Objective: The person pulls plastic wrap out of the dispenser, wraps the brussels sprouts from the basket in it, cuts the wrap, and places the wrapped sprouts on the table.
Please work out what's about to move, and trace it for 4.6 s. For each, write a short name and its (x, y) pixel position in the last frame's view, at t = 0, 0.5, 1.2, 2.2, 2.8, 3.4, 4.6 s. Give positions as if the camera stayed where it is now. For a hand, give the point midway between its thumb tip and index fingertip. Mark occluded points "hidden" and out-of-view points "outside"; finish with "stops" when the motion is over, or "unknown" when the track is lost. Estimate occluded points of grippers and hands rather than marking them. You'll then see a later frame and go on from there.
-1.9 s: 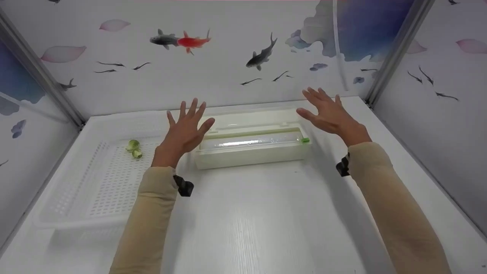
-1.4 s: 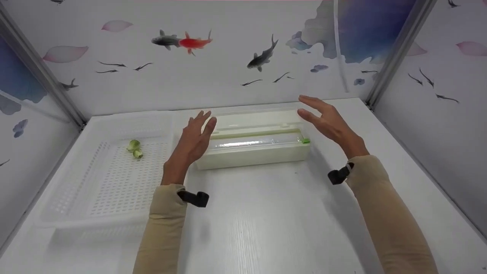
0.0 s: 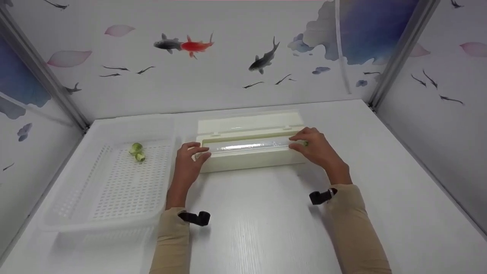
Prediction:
clear plastic wrap: (251, 147) (250, 147) (250, 144) (249, 140) (251, 136) (251, 134) (251, 127)
left hand: (214, 152) (215, 152) (211, 145) (209, 135) (209, 128) (209, 124) (205, 108)
right hand: (293, 144) (292, 146) (295, 138) (293, 127) (294, 121) (295, 122) (301, 104)

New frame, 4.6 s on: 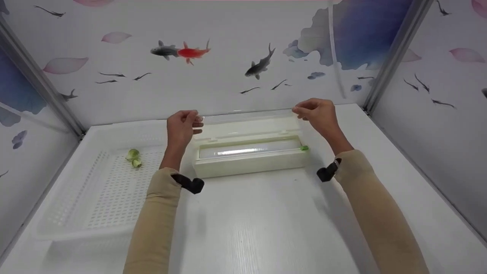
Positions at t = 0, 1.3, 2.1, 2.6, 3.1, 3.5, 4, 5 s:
clear plastic wrap: (248, 132) (248, 116) (249, 108) (253, 111) (254, 120) (255, 135) (257, 163) (257, 190)
left hand: (202, 113) (195, 84) (188, 71) (190, 79) (186, 97) (182, 123) (190, 171) (205, 217)
right hand: (297, 109) (303, 78) (314, 68) (333, 81) (336, 102) (340, 126) (341, 168) (326, 206)

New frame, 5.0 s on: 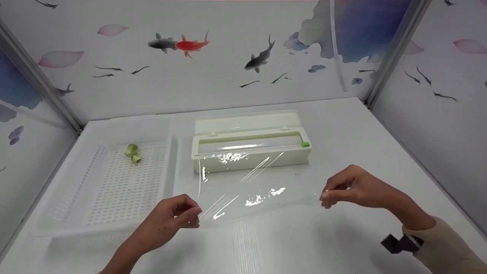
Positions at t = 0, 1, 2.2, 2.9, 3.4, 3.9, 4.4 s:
clear plastic wrap: (257, 185) (258, 195) stops
left hand: (205, 212) (214, 239) (209, 247) (208, 198) (173, 151) (150, 134) (138, 137)
right hand: (327, 201) (318, 224) (321, 229) stops

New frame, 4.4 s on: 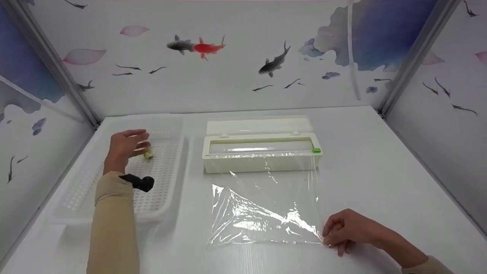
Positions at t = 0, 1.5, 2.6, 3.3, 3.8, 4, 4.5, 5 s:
brussels sprout: (148, 155) (150, 157) (152, 125) (159, 108) (175, 114) (184, 120) (214, 144) (248, 177)
left hand: (153, 134) (153, 153) (154, 126) (163, 110) (179, 116) (188, 121) (216, 146) (252, 178)

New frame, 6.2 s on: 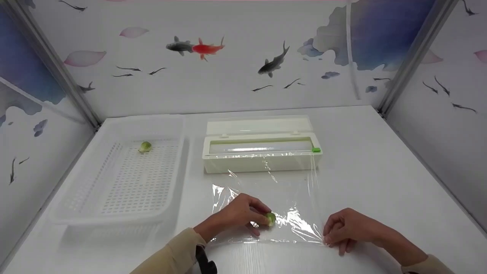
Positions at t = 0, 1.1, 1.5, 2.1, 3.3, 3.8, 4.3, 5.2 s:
clear plastic wrap: (264, 199) (265, 200) (264, 200) (264, 194) (264, 194) (264, 194) (264, 192) (265, 186)
left hand: (273, 219) (230, 235) (220, 247) (219, 223) (218, 211) (248, 211) (269, 218) (270, 210)
right hand: (328, 238) (326, 241) (322, 242) (322, 227) (321, 213) (298, 209) (278, 218) (272, 211)

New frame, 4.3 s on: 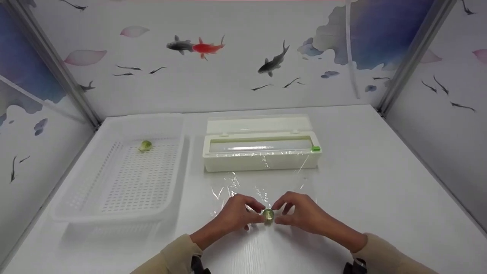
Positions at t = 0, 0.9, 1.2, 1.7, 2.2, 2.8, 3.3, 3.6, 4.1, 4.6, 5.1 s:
clear plastic wrap: (264, 190) (265, 184) (264, 182) (264, 181) (264, 179) (264, 177) (264, 175) (264, 174) (264, 171) (263, 168) (263, 166)
brussels sprout: (268, 215) (268, 208) (266, 206) (267, 203) (266, 200) (265, 197) (266, 194) (265, 191) (264, 187) (265, 184) (264, 179)
left hand: (269, 216) (270, 208) (269, 204) (270, 204) (267, 200) (266, 198) (267, 195) (267, 193) (266, 187) (265, 184) (265, 182)
right hand: (278, 216) (272, 209) (271, 206) (272, 202) (270, 202) (270, 199) (271, 196) (271, 192) (270, 189) (271, 186) (270, 180)

